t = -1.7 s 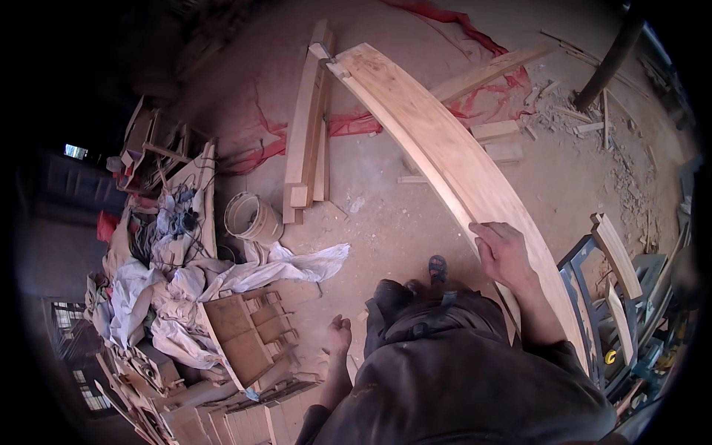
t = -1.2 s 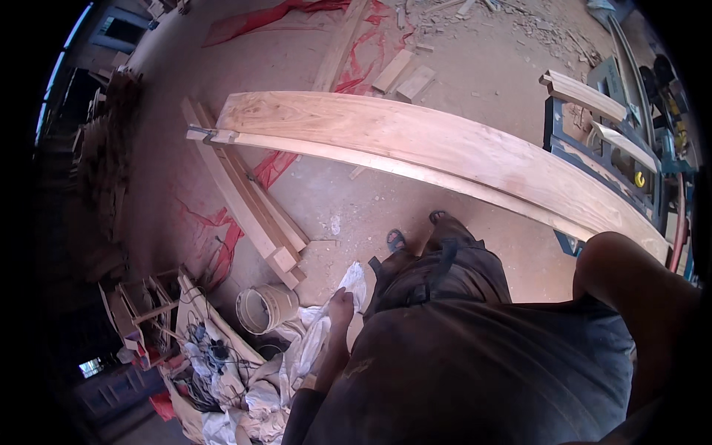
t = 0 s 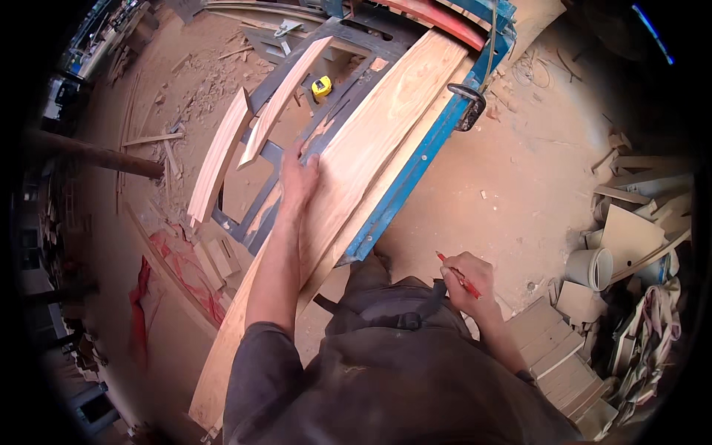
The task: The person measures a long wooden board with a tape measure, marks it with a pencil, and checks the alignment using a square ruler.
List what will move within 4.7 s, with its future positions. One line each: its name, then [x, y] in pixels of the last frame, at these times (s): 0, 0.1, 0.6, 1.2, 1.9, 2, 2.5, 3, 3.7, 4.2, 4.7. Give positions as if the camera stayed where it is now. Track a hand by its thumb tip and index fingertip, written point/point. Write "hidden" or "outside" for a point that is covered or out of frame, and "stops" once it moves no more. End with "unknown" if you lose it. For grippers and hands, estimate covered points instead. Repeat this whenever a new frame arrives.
red carpenter pencil: [459, 276] [464, 273] [477, 208] [486, 145] [457, 177] [469, 144] [484, 123] [492, 122] [493, 49] [486, 47] [489, 38]
yellow tape measure: [322, 87] [322, 87] [330, 88] [421, 162] [445, 253] [432, 282] [405, 278] [417, 169] [408, 134] [438, 105] [449, 96]
left hand: [311, 162]/[298, 149] [320, 144]/[306, 130] [337, 98]/[335, 88] [403, 166]/[404, 163] [432, 255]/[424, 241] [417, 280]/[411, 274] [395, 269]/[390, 274] [409, 168]/[401, 177] [402, 134]/[394, 142] [430, 103]/[420, 111] [441, 94]/[429, 104]
right hand: [444, 271]/[446, 269] [452, 265]/[453, 261] [467, 207]/[464, 197] [471, 147]/[467, 150] [451, 192]/[455, 195] [456, 155]/[459, 162] [477, 126]/[467, 131] [493, 120]/[486, 120] [489, 48]/[483, 49] [479, 47]/[474, 47] [476, 38]/[473, 38]

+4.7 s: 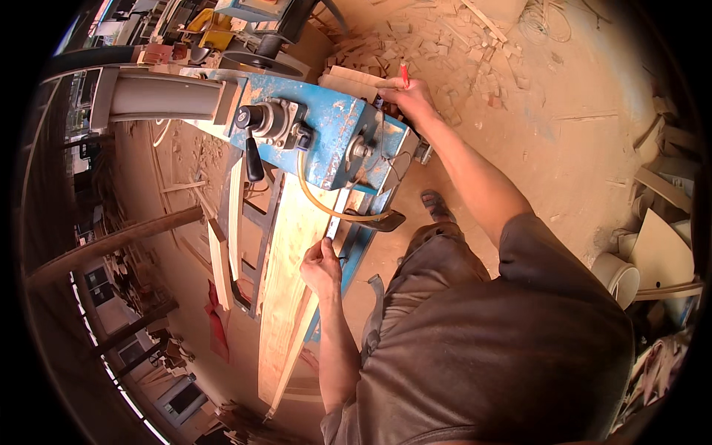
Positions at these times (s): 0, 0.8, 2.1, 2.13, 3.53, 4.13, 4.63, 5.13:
red carpenter pencil: [405, 76] [484, 151] [246, 412] [245, 412] [266, 404] [268, 398] stops
yellow tape measure: [326, 251] [309, 310] [277, 407] stops
left hand: [326, 238]/[323, 243] [308, 307]/[309, 305] [276, 407]/[277, 405] [275, 406]/[276, 405] [276, 401]/[276, 401] stops
right hand: [380, 93]/[379, 88] [466, 142]/[460, 139] [247, 412]/[250, 412] [246, 411]/[248, 411] [259, 403]/[264, 400] [268, 397]/[268, 396] stops

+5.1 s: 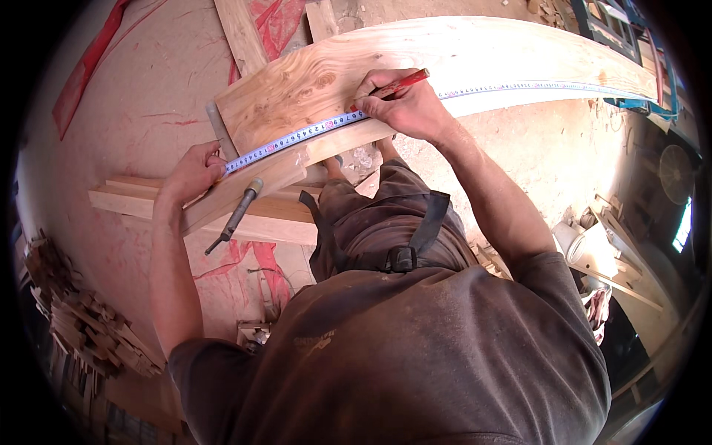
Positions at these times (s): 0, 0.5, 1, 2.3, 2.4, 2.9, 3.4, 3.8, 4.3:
red carpenter pencil: [392, 89] [388, 90] [389, 85] [478, 166] [485, 152] [539, 173] [526, 219] [574, 196] [606, 165]
yellow tape measure: [218, 169] [217, 170] [218, 170] [212, 177] [216, 161] [431, 77] [537, 41] [580, 24] [592, 24]
left hand: [219, 172]/[230, 154] [220, 171]/[228, 147] [220, 171]/[228, 146] [199, 157]/[201, 165] [211, 140]/[204, 147] [415, 63]/[403, 61] [529, 17]/[518, 26] [577, 32]/[569, 11] [580, 25]/[583, 12]
right hand: [360, 104]/[363, 105] [357, 105]/[358, 106] [358, 94]/[359, 96] [469, 157]/[463, 157] [479, 144]/[471, 144] [539, 162]/[534, 159] [529, 208]/[525, 204] [575, 184]/[569, 180] [604, 155]/[603, 153]

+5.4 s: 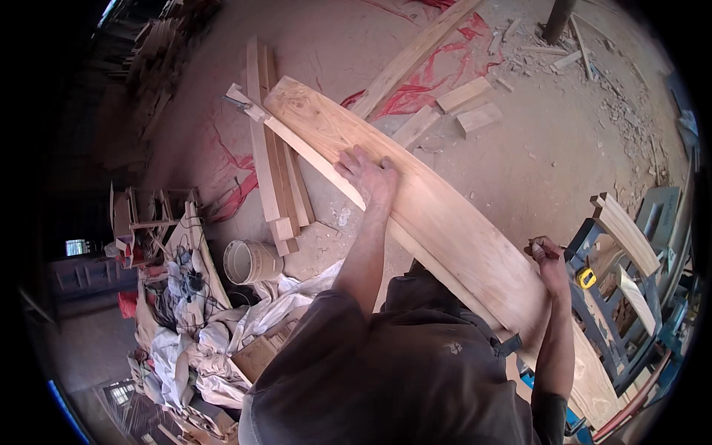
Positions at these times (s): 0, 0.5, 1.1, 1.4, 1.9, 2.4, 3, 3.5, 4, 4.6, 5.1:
red carpenter pencil: [545, 251] [525, 239] [521, 240] [520, 230] [536, 224] [500, 177] [545, 352] [545, 344] [532, 392] [550, 406] [586, 421]
yellow tape measure: [586, 278] [586, 278] [586, 278] [586, 278] [586, 278] [586, 278] [586, 278] [586, 278] [588, 271] [586, 388] [587, 431]
long wide wooden board: [473, 239] [459, 231] [439, 230] [492, 263] [542, 308] [533, 295] [542, 301] [541, 287] [594, 347] stops
left hand: [384, 160]/[354, 148] [395, 152]/[370, 136] [343, 152]/[312, 152] [337, 132]/[345, 132] [371, 142]/[374, 131] [399, 143]/[389, 126] [407, 128]/[394, 112] [372, 97]/[351, 87] [578, 261]/[590, 240] [585, 371]/[595, 355] [585, 411]/[591, 396]
right hand: [534, 245]/[530, 246] [513, 241]/[512, 246] [509, 241]/[509, 246] [510, 231]/[509, 235] [527, 224]/[525, 227] [496, 178]/[497, 189] [547, 346]/[554, 349] [547, 339]/[553, 343] [536, 384]/[539, 386] [557, 406]/[560, 397] [585, 420]/[581, 419]

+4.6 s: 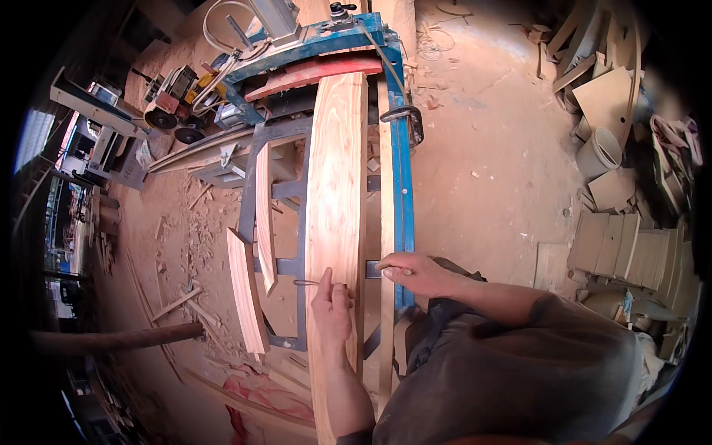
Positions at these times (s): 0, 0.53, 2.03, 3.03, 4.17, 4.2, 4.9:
red carpenter pencil: [398, 269] [377, 136] [413, 256] outside outside stops
yellow tape measure: [337, 294] [370, 162] [401, 391] outside outside stops
left hand: [337, 285]/[324, 270] [367, 180]/[354, 191] [399, 376]/[401, 375] outside outside stops
right hand: [389, 268]/[383, 267] [375, 150]/[381, 153] [400, 266]/[396, 269] outside outside outside outside

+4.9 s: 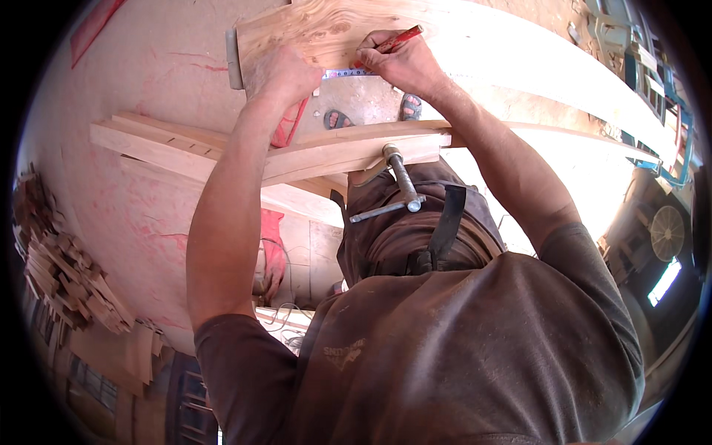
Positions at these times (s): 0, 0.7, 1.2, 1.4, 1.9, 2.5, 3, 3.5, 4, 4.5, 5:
red carpenter pencil: [389, 46] [389, 45] [390, 43] [389, 43] [389, 43] [425, 33] [530, 104] [560, 141] [561, 188] [533, 222] [532, 231]
yellow tape measure: [313, 76] [313, 76] [313, 75] [313, 76] [313, 76] [311, 74] [306, 75] [292, 74] [291, 72] [288, 63] [225, 42]
left hand: [317, 70]/[305, 78] [318, 71]/[307, 78] [319, 70]/[307, 77] [318, 71]/[306, 77] [317, 71]/[307, 78] [318, 69]/[305, 79] [314, 69]/[298, 76] [305, 75]/[291, 79] [305, 71]/[291, 74] [289, 64]/[286, 58] [270, 22]/[257, 34]
right hand: [363, 52]/[369, 62] [358, 52]/[361, 60] [358, 50]/[362, 57] [359, 50]/[362, 58] [359, 50]/[362, 58] [396, 30]/[394, 39] [513, 83]/[505, 87] [549, 124]/[543, 119] [557, 171]/[550, 165] [528, 206]/[524, 200] [534, 225]/[531, 221]

